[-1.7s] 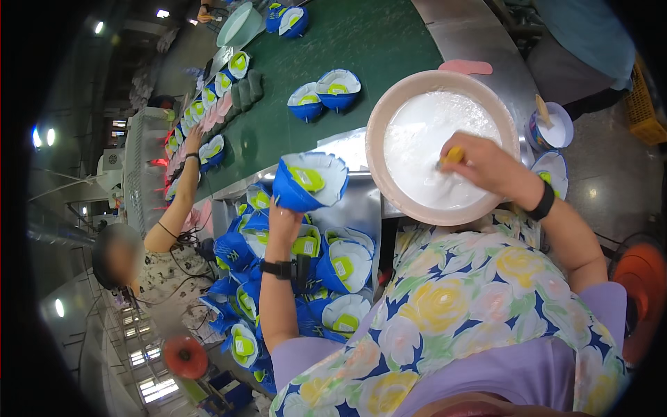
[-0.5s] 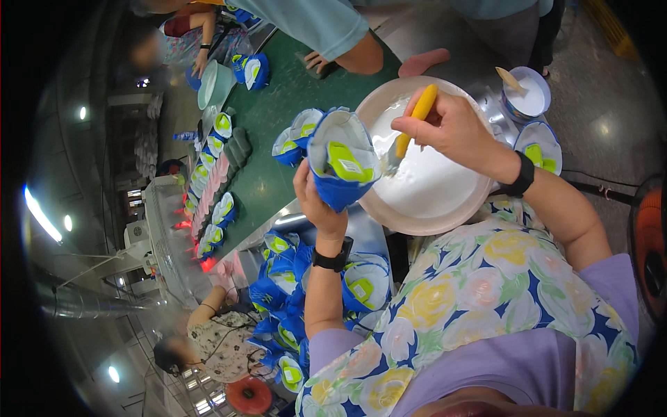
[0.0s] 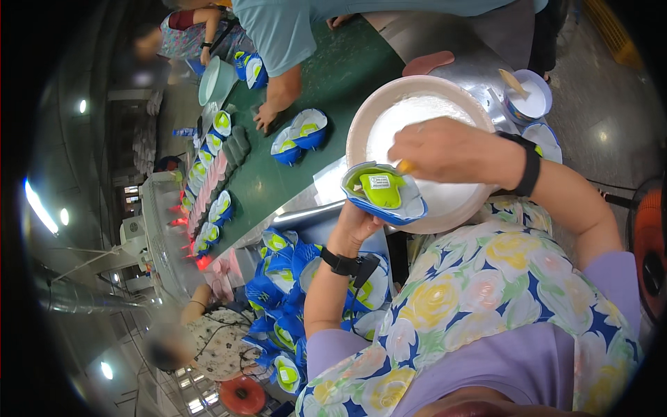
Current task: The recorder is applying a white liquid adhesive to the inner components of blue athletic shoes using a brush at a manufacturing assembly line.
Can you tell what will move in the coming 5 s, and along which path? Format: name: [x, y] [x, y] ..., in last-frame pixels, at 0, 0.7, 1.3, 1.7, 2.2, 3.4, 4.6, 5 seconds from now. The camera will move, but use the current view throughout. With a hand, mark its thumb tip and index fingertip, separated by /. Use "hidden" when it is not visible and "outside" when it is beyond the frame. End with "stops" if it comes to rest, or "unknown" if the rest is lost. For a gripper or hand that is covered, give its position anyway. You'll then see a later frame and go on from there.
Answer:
yellow-handled brush: [402, 167] [414, 141] [417, 133] [409, 123] [458, 145] [429, 174] [397, 117] [411, 126]
blue shoe upper with green tongue: [384, 194] [382, 187] [368, 185] [349, 161] [313, 118] [310, 129] stops
blue shoe upper with green tongue: hidden hidden hidden hidden hidden [328, 226] [361, 182] [350, 155]
left hand: [364, 178]/[388, 178] [351, 175]/[370, 165] [335, 170]/[345, 152] [323, 164]/[325, 144] [323, 129]/[317, 122] [327, 212]/[320, 194] [333, 186]/[332, 166] [322, 178]/[315, 157]
right hand: [407, 167]/[401, 159] [405, 146]/[411, 137] [407, 153]/[413, 138] [392, 129]/[411, 123] [453, 133]/[460, 135] [434, 163]/[433, 158] [396, 130]/[403, 115] [398, 121]/[414, 118]

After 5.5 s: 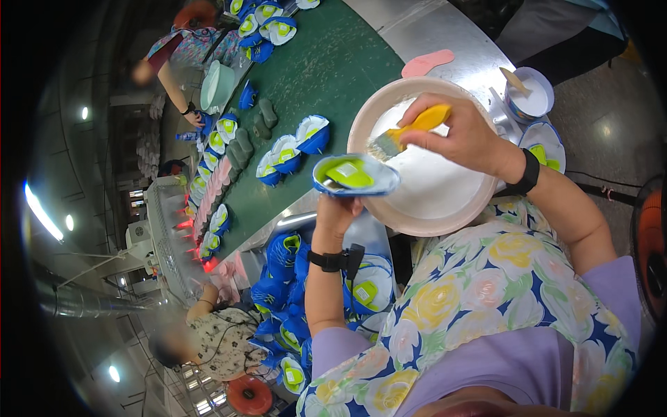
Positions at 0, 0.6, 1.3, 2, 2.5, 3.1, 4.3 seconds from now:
yellow-handled brush: [410, 130] [400, 137] [408, 145] [457, 142] [467, 144] [450, 168] [435, 113]
blue shoe upper with green tongue: [355, 176] [375, 181] [362, 191] [317, 125] [310, 131] stops
blue shoe upper with green tongue: hidden hidden hidden hidden hidden [338, 238] [348, 180]
left hand: [329, 175]/[348, 169] [356, 177]/[377, 172] [334, 176]/[342, 157] [326, 134]/[315, 125] [297, 158]/[284, 151] [334, 241]/[331, 227] [334, 203]/[324, 185]
right hand: [406, 137]/[409, 124] [391, 151]/[395, 136] [404, 161]/[404, 147] [457, 133]/[461, 131] [469, 134]/[470, 135] [449, 161]/[451, 158] [431, 119]/[433, 108]

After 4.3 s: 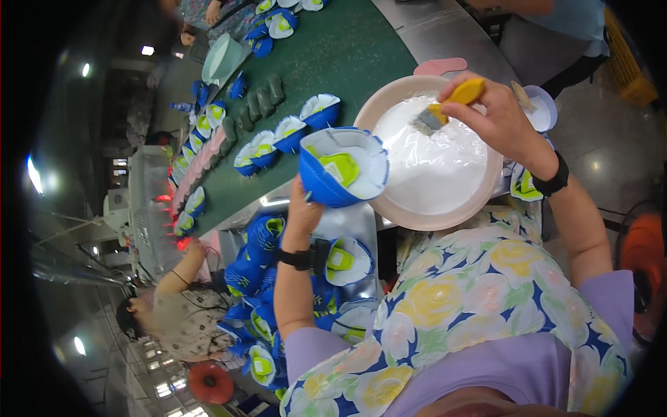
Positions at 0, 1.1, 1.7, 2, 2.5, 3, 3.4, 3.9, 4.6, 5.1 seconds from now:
yellow-handled brush: [448, 106] [436, 117] [440, 121] [418, 121] [435, 108] [475, 149] [437, 167] [436, 157] [429, 144] [438, 162]
blue shoe upper with green tongue: [343, 167] [365, 173] [394, 172] [385, 165] [374, 151] [332, 100] [298, 127] stops
left hand: [326, 189]/[318, 168] [350, 162]/[367, 161] [362, 160]/[379, 151] [356, 151]/[367, 136] [342, 146]/[349, 129] [341, 121]/[335, 120] [303, 136]/[299, 130] [260, 139]/[242, 126] [373, 28]/[373, 9] [281, 81]/[272, 66]
right hand: [445, 111]/[447, 102] [435, 128]/[434, 113] [432, 128]/[436, 121] [426, 139]/[426, 125] [426, 113]/[439, 108] [471, 147]/[475, 150] [428, 170]/[438, 167] [427, 157]/[438, 157] [417, 142]/[432, 134] [429, 163]/[438, 159]

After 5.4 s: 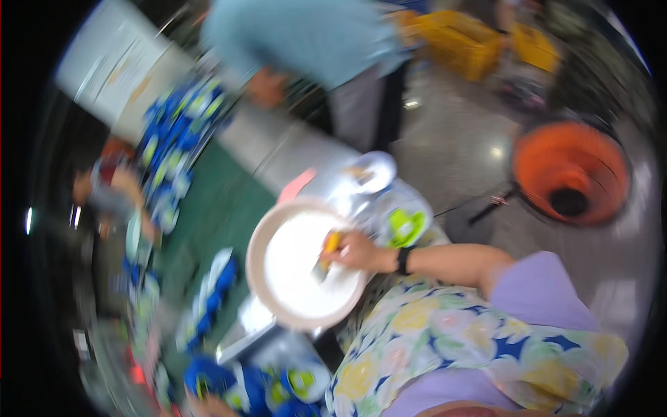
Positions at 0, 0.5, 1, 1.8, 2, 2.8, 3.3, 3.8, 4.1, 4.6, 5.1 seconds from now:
yellow-handled brush: [327, 255] [330, 252] [306, 265] [293, 276] [300, 306] [287, 248] [291, 271] [287, 254] [283, 275] [292, 266] [291, 266]
blue shoe upper with green tongue: hidden hidden hidden [223, 369] [227, 361] [266, 298] [258, 300] [271, 314] [302, 326] [298, 313] [281, 309]
left hand: [197, 363]/[184, 357] [262, 357]/[260, 341] [265, 371]/[267, 354] [220, 374]/[205, 360] [214, 369]/[215, 360] [248, 305]/[249, 298] [256, 306]/[234, 301] [246, 316]/[252, 300] [269, 321]/[276, 305] [271, 306]/[282, 290] [272, 299]/[280, 284]
right hand: [324, 256]/[327, 252] [327, 244]/[328, 241] [300, 262]/[307, 258] [295, 283]/[294, 272] [304, 315]/[299, 306] [280, 258]/[286, 242] [279, 269]/[295, 264] [287, 258]/[284, 244] [290, 290]/[280, 279] [290, 276]/[290, 263] [296, 276]/[293, 264]

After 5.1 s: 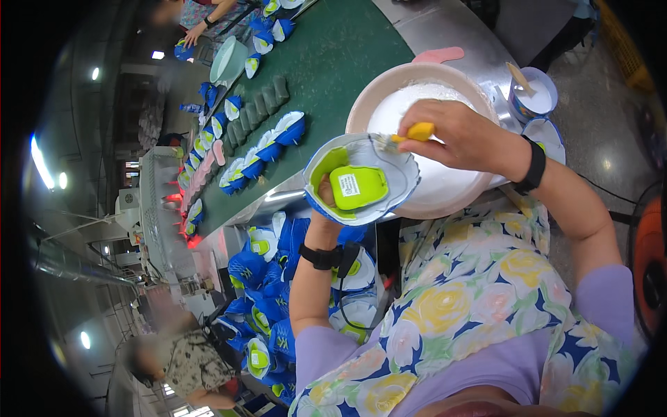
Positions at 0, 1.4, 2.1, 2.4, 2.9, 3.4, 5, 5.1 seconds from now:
yellow-handled brush: [404, 137] [456, 170] [446, 169] [446, 174] [448, 174] [449, 177] [399, 189] [403, 184]
blue shoe upper with green tongue: [352, 232] [352, 232] [352, 232] [352, 232] [352, 232] [352, 232] [293, 215] [294, 211]
blue shoe upper with green tongue: [361, 179] [350, 111] [527, 57] [519, 67] [520, 79] stops
left hand: [354, 163]/[369, 150] [330, 144]/[318, 125] [488, 64]/[490, 46] [484, 76]/[487, 55] [474, 83]/[486, 67] [356, 70]/[361, 41] [269, 212]/[285, 192] [271, 210]/[286, 191]
right hand: [404, 151]/[407, 135] [450, 172]/[457, 164] [438, 172]/[443, 165] [439, 180]/[445, 174] [440, 180]/[449, 173] [447, 175]/[449, 170] [399, 195]/[399, 181] [404, 191]/[404, 179]

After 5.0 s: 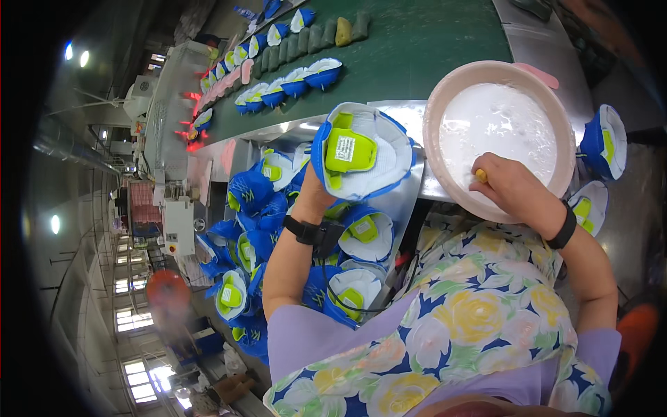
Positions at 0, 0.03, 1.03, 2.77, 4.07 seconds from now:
yellow-handled brush: [479, 176] [483, 173] [513, 121] [502, 111] [524, 159]
blue shoe upper with green tongue: [363, 151] [364, 148] [433, 109] [390, 96] [333, 67]
left hand: [323, 137]/[346, 124] [326, 136]/[347, 124] [391, 113]/[394, 89] [372, 112]/[370, 96] [304, 160]/[294, 133]
right hand: [477, 181]/[483, 169] [481, 181]/[487, 169] [512, 108]/[515, 121] [498, 99]/[505, 110] [530, 149]/[533, 145]

